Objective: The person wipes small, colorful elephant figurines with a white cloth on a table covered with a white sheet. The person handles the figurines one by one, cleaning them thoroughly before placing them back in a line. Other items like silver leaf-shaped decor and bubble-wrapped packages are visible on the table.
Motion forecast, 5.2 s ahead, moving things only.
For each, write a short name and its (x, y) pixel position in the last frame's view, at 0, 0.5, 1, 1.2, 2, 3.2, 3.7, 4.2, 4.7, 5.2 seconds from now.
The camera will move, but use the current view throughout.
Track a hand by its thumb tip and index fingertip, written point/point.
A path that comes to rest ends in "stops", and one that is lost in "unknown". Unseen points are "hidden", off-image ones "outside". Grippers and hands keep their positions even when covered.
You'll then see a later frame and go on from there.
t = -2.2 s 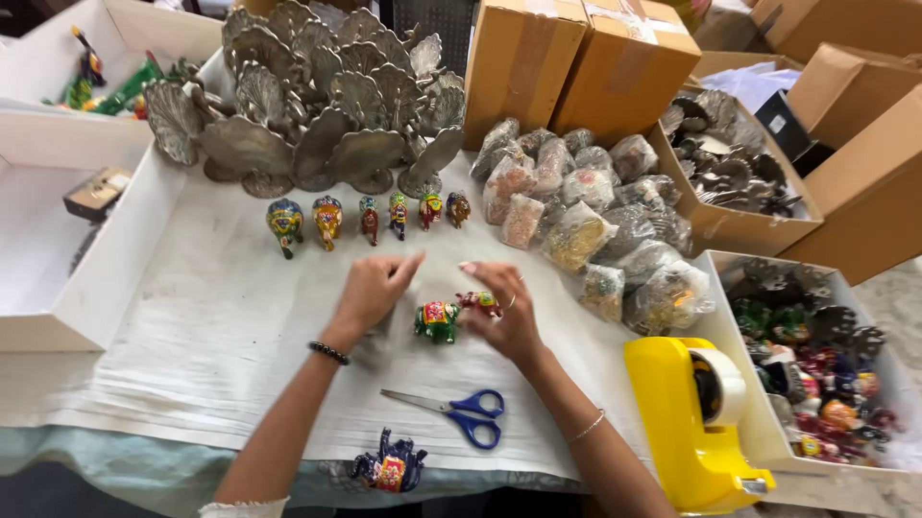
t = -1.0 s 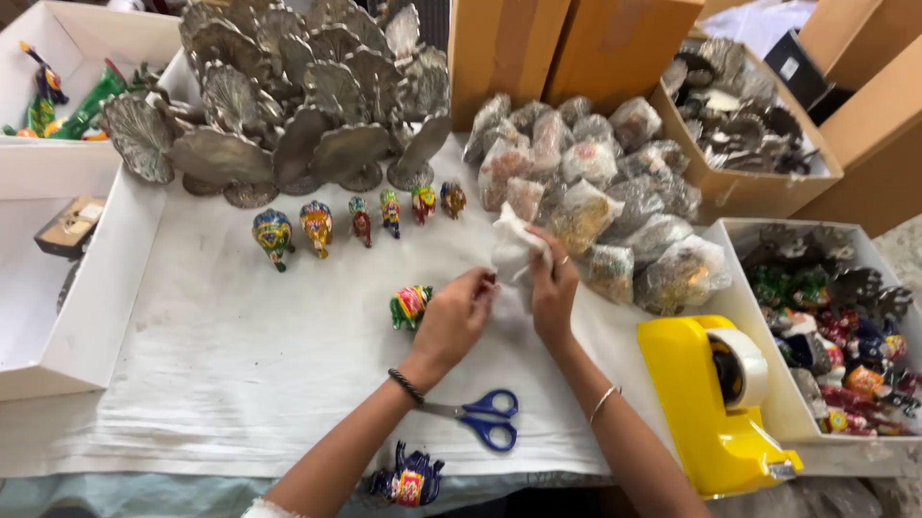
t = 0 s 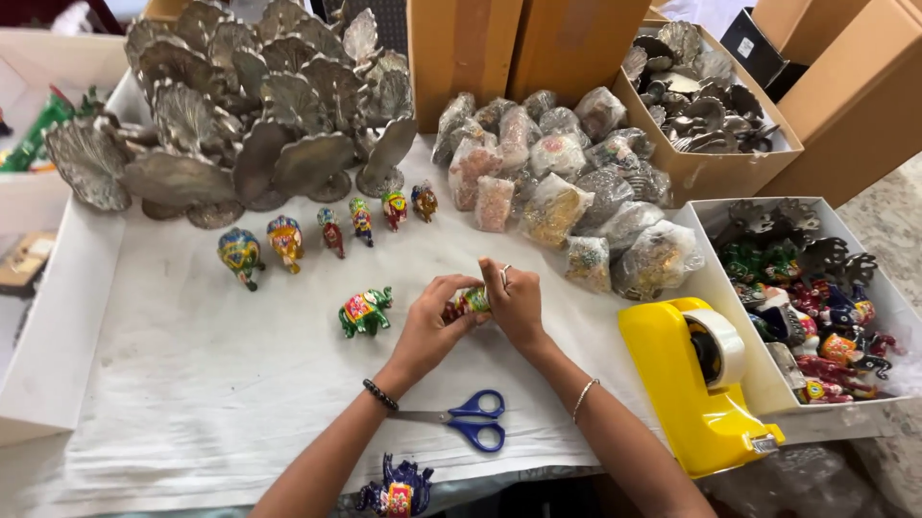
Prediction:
white cloth: (487, 302) (441, 279) (483, 298) (470, 261) (497, 270) (472, 287) (463, 288) (465, 269) (460, 286) (482, 289)
red painted elephant figurine: (467, 302) (444, 293) (472, 292) (456, 283) (469, 282) (473, 301) (474, 301) (471, 290) (457, 288) (462, 287)
left hand: (481, 315)/(475, 282) (430, 278)/(449, 293) (464, 290)/(472, 295) (434, 273)/(457, 286) (450, 285)/(463, 300) (454, 308)/(470, 286) (460, 315)/(470, 312) (470, 304)/(463, 285) (449, 288)/(445, 278) (454, 295)/(451, 281)
right hand: (486, 257)/(491, 287) (438, 310)/(436, 266) (485, 256)/(491, 292) (488, 254)/(490, 278) (481, 256)/(486, 285) (474, 259)/(475, 287) (466, 262)/(463, 295) (477, 256)/(468, 262) (459, 269)/(450, 266) (475, 268)/(472, 270)

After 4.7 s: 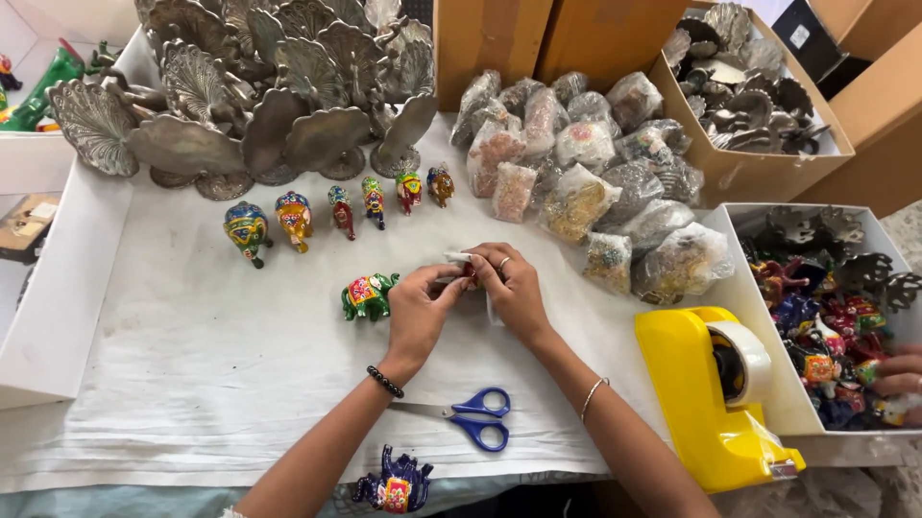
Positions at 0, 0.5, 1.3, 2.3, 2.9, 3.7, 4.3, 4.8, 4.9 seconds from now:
white cloth: (475, 276) (497, 281) (505, 275) (484, 281) (484, 272) (480, 271) (493, 253) (466, 266) (480, 267)
left hand: (465, 279)/(460, 267) (470, 286)/(468, 271) (464, 283)/(459, 270) (455, 283)/(457, 271) (452, 287)/(459, 271) (452, 282)/(454, 268) (452, 274)/(445, 248) (455, 274)/(448, 256) (463, 279)/(455, 261)
right hand: (476, 259)/(467, 255) (492, 259)/(489, 260) (509, 251)/(507, 255) (479, 292)/(476, 275) (482, 272)/(485, 260) (481, 277)/(485, 258) (499, 261)/(505, 233) (474, 278)/(466, 258) (484, 265)/(477, 249)

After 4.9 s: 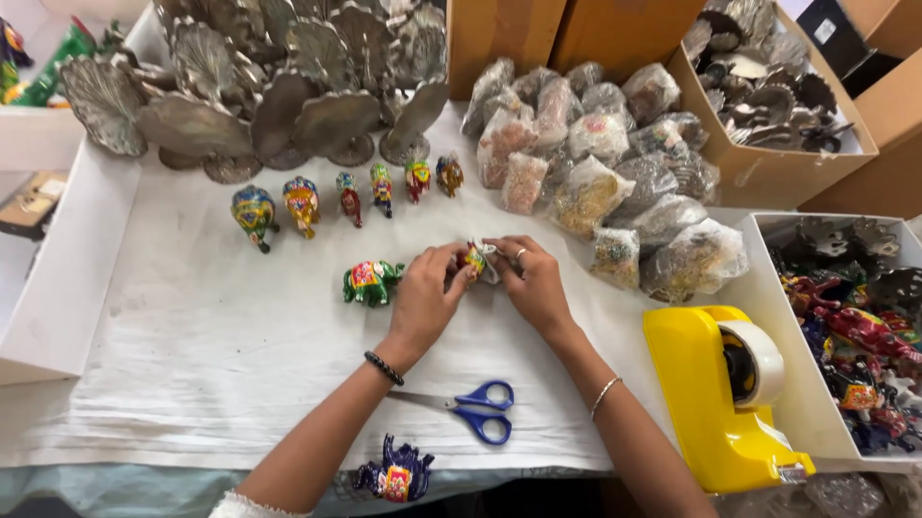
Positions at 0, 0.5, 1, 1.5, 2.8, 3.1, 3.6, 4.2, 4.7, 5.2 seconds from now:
white cloth: (488, 260) (487, 259) (488, 265) (491, 283) (494, 280) (490, 280) (493, 280) (482, 275) (488, 276) (476, 283)
red painted elephant figurine: (473, 260) (455, 266) (463, 269) (468, 274) (471, 279) (470, 279) (472, 278) (469, 278) (469, 282) hidden
left hand: (472, 272)/(464, 253) (464, 277)/(457, 248) (465, 266)/(460, 254) (461, 256)/(460, 253) (463, 260)/(462, 257) (464, 259)/(463, 258) (463, 260)/(464, 259) (466, 263)/(467, 261) (462, 269)/(466, 256) (457, 282)/(462, 270)
right hand: (492, 258)/(486, 242) (487, 273)/(488, 242) (483, 274)/(482, 248) (483, 276)/(486, 265) (488, 284)/(486, 267) (488, 287)/(482, 270) (492, 286)/(486, 270) (485, 292)/(477, 278) (484, 286)/(477, 268) (467, 301)/(458, 257)

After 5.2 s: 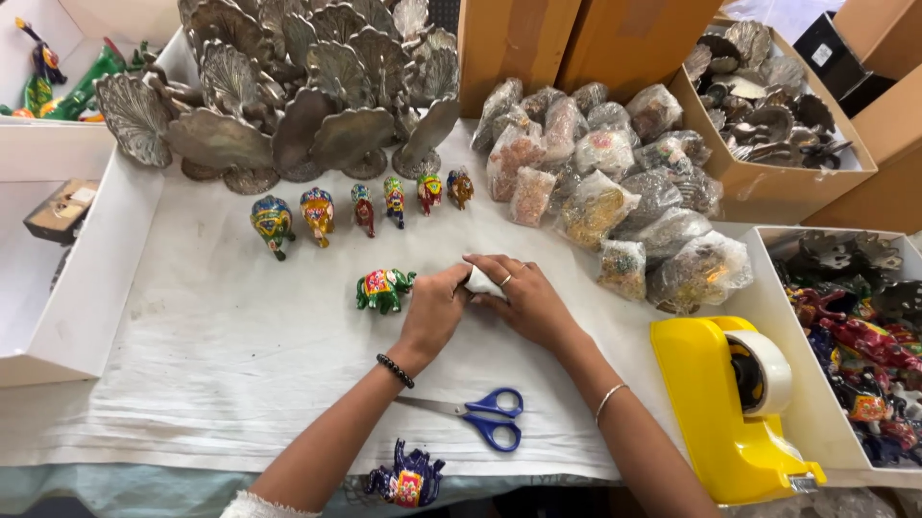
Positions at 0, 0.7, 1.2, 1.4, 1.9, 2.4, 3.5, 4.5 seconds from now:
white cloth: (484, 282) (491, 267) (479, 270) (489, 266) (486, 275) (489, 268) (493, 265) (503, 276)
left hand: (465, 282)/(470, 270) (478, 288)/(480, 267) (465, 280)/(470, 254) (470, 282)/(471, 262) (481, 284)/(470, 254) (485, 286)/(478, 262) (481, 288)/(479, 255) (500, 307)/(489, 242)
right hand: (475, 300)/(467, 256) (483, 282)/(472, 250) (488, 286)/(478, 273) (492, 278)/(482, 263) (491, 286)/(481, 275) (491, 275)/(488, 259) (490, 299)/(488, 255) (495, 295)/(493, 245)

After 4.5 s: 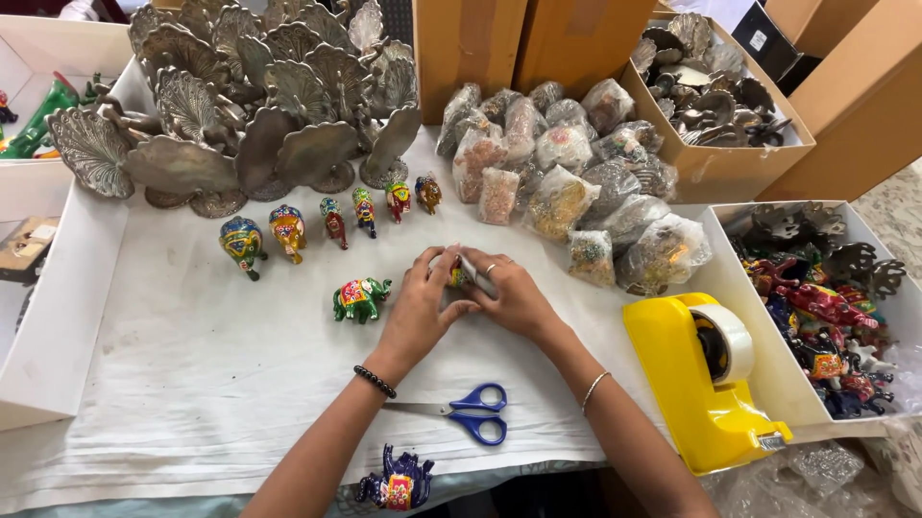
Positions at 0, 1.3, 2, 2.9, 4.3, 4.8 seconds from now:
red painted elephant figurine: (455, 273) (470, 282) (450, 286) (452, 269) (440, 288) (446, 288)
blue-handled scissors: (460, 413) (460, 413) (460, 413) (460, 413) (592, 480) hidden
left hand: (474, 306)/(456, 243) (469, 284)/(456, 283) (445, 265)/(448, 292) (463, 282)/(446, 253) (455, 288)/(449, 270) (463, 290)/(457, 268)
right hand: (468, 294)/(462, 246) (482, 257)/(480, 271) (463, 277)/(455, 254) (466, 262)/(460, 244) outside/(554, 507) unknown

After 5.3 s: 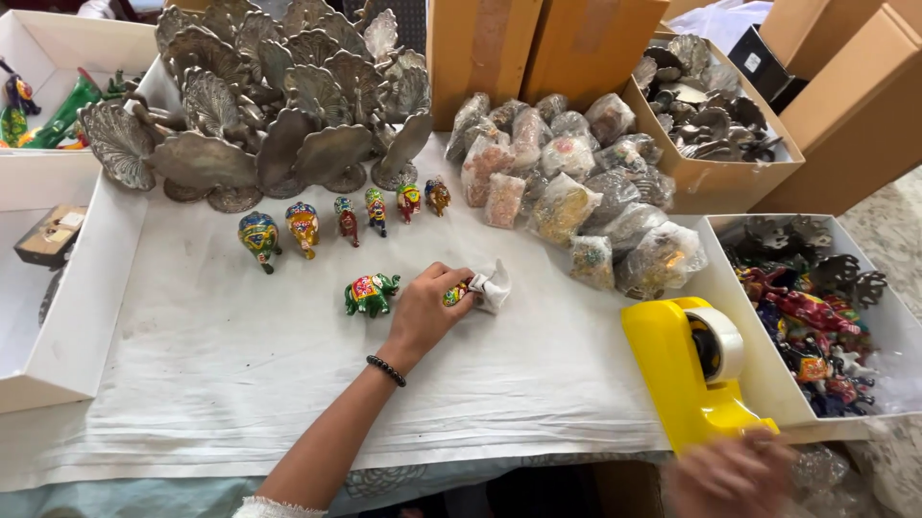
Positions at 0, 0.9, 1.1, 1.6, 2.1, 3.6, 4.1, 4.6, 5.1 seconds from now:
white cloth: (493, 288) (485, 293) (483, 296) (437, 258) (489, 257) (482, 251) (466, 257) (492, 258) (490, 252)
red painted elephant figurine: (458, 292) (457, 293) (454, 290) (461, 277) (469, 264) (460, 256) (460, 261) (469, 258) (442, 258)
left hand: (474, 294)/(470, 273) (470, 301)/(474, 279) (466, 297)/(470, 270) (400, 236)/(453, 243) (452, 259)/(470, 263) (451, 257)/(458, 257) (454, 262)/(468, 277) (464, 268)/(468, 262) (451, 261)/(454, 250)

